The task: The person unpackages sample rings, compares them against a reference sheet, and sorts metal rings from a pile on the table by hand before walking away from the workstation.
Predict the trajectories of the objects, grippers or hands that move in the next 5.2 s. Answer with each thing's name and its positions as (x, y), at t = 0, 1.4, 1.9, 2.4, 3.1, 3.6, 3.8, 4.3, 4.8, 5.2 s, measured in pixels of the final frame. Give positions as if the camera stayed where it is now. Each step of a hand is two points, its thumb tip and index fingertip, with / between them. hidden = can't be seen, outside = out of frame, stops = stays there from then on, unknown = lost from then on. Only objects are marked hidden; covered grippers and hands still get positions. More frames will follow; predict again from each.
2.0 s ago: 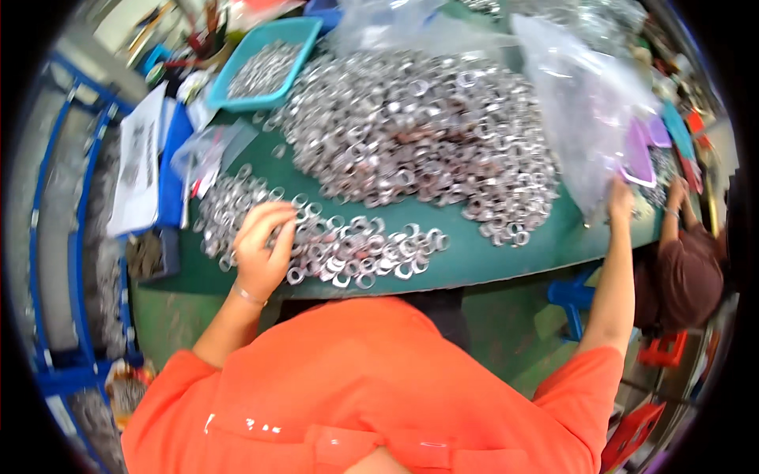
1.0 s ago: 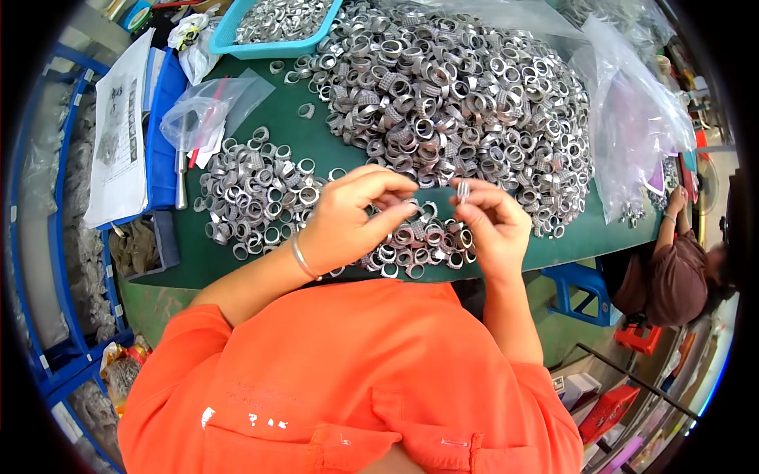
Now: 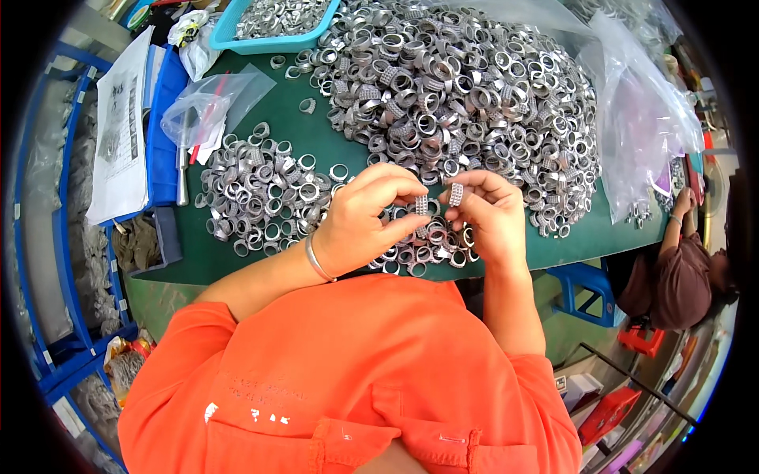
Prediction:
handful of silver rings: (421, 205) (401, 195) (407, 201) (363, 197) hidden hidden hidden (385, 209) (389, 191) (397, 194)
studded silver ring: hidden (446, 160) (426, 199) hidden hidden hidden hidden hidden hidden hidden
studded silver ring: hidden (325, 140) (325, 140) (325, 140) (322, 139) (390, 199) (396, 210) (392, 208) (396, 189) (401, 193)
studded silver ring: hidden hidden hidden hidden hidden hidden hidden hidden (448, 131) (483, 132)
left hand: (422, 219)/(424, 191) (406, 210)/(411, 181) (412, 213)/(415, 184) (369, 211)/(366, 177) (318, 152)/(317, 141) (378, 212)/(376, 202) (385, 226)/(383, 213) (389, 229)/(380, 218) (393, 203)/(394, 179) (399, 207)/(400, 184)
right hand: (458, 189)/(452, 177) (454, 152)/(450, 144) (427, 191)/(419, 184) (423, 200)/(422, 191) (449, 200)/(449, 193) (404, 203)/(401, 184) (403, 208)/(399, 195) (437, 175)/(437, 159) (453, 137)/(456, 127) (485, 130)/(482, 117)

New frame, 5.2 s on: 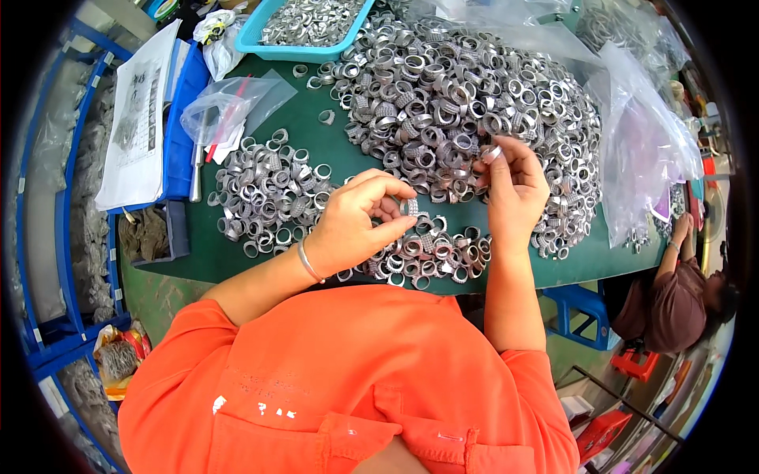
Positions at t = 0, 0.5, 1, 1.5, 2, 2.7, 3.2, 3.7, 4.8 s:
handful of silver rings: (407, 209) (428, 218) (399, 211) (414, 226) (416, 230) (413, 226) (392, 245) (395, 246) (405, 248)
studded silver ring: (412, 207) (433, 217) hidden hidden hidden hidden hidden hidden hidden
studded silver ring: (491, 154) (452, 213) hidden hidden hidden hidden hidden hidden hidden
studded silver ring: hidden hidden hidden hidden (454, 198) (470, 217) hidden hidden hidden
left hand: (407, 221)/(410, 199) (429, 232)/(438, 204) (409, 225)/(412, 205) (419, 241)/(426, 214) (416, 245)/(426, 220) (411, 239)/(420, 214) (382, 253)/(401, 235) (391, 261)/(405, 235) (393, 263)/(413, 230)
right hand: (493, 153)/(491, 140) (453, 207)/(439, 209) (480, 212)/(477, 205) (453, 238)/(452, 231) (457, 201)/(461, 198) (472, 213)/(465, 204) (442, 215)/(436, 201) (456, 217)/(451, 210) (472, 215)/(471, 206)

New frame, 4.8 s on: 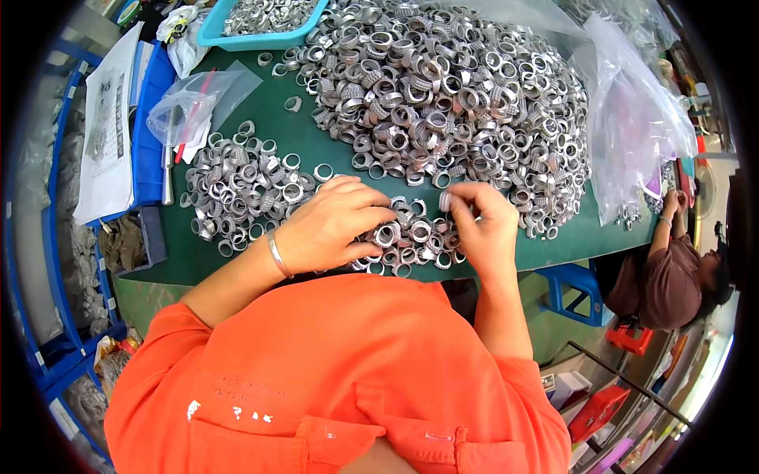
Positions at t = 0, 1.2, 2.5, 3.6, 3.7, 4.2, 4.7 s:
studded silver ring: hidden hidden hidden hidden (507, 151) (494, 179) hidden
right hand: (454, 198)/(452, 188) (454, 194)/(454, 186) (464, 194)/(463, 185) (477, 195)/(476, 189) (506, 155)/(509, 147) (499, 175)/(492, 167) (496, 179)/(500, 181)

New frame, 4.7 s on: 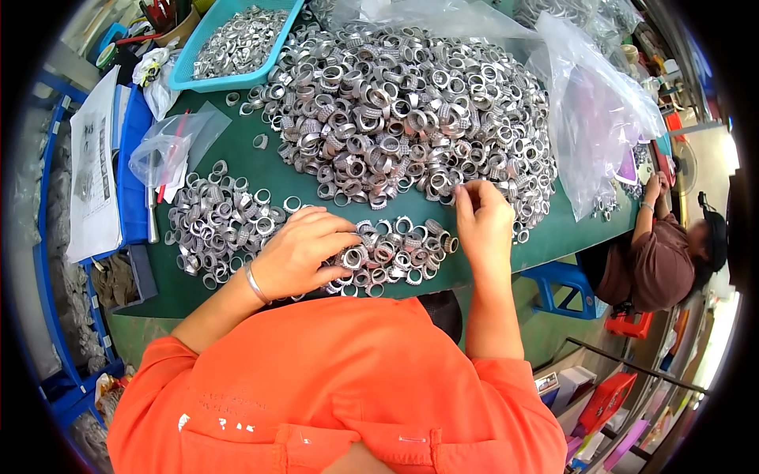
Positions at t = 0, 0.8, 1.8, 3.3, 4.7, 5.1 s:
right hand: (459, 192)/(464, 193) (454, 213)/(443, 210) (453, 201)/(449, 193) (465, 245)/(475, 225) (612, 193)/(613, 190) (495, 239)/(502, 230)

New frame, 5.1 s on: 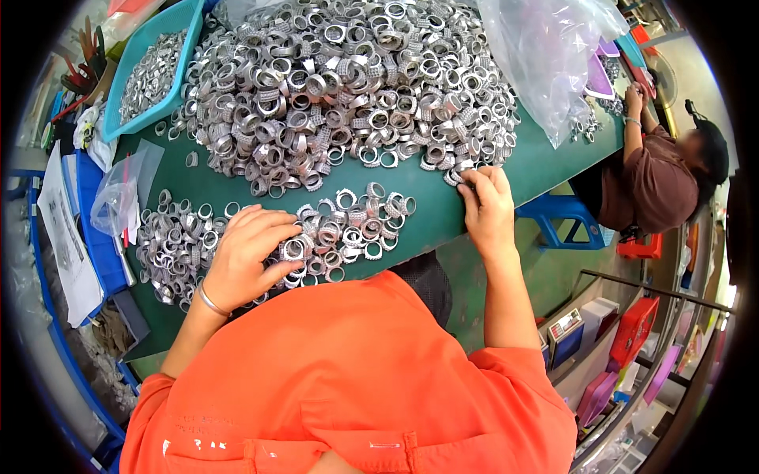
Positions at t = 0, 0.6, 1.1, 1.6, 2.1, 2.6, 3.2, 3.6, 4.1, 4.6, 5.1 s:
handful of silver rings: (296, 247) (295, 250) (295, 251) (293, 250) (340, 249) (400, 294) (394, 282) (394, 282) (388, 278) (388, 277) (381, 284)
studded silver ring: (457, 179) (450, 193) (456, 195) (428, 197) hidden hidden hidden hidden hidden hidden hidden
right hand: (463, 188)/(468, 177) (444, 204)/(452, 179) (446, 208)/(453, 186) (431, 208)/(429, 183) (400, 206)/(394, 190) (430, 211)/(428, 198) (408, 229)/(407, 221) (401, 263)/(399, 250) (395, 243)/(397, 235) (409, 230)/(409, 210) (389, 295)/(388, 285)

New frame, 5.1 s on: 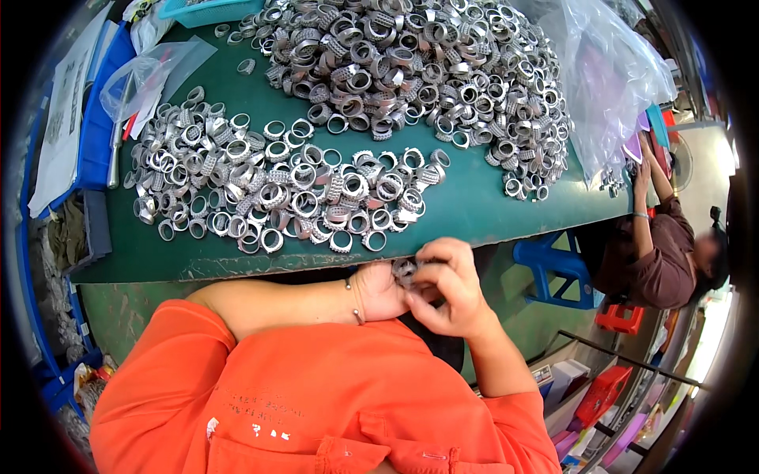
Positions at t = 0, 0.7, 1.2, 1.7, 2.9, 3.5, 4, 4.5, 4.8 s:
handful of silver rings: (407, 274) (414, 272) (414, 272) (414, 272) (417, 288) (499, 167) (612, 22) hidden hidden
large clear plastic bag: (612, 83) (612, 83) (612, 83) (612, 83) (612, 83) (618, 80) (629, 83) (627, 104) (627, 104)
left hand: (408, 237)/(438, 241) (416, 238)/(445, 245) (416, 238)/(445, 247) (416, 236)/(443, 244) (431, 248)/(455, 254) (484, 125)/(506, 118) outside (619, 70)/(620, 85) (427, 283)/(435, 290)
right hand: (417, 286)/(424, 273) (444, 197)/(447, 172) (435, 201)/(428, 178) (429, 199)/(425, 183) (415, 290)/(421, 281) (629, 70)/(659, 56) (610, 108)/(607, 103) (483, 196)/(476, 181) (420, 208)/(421, 190)

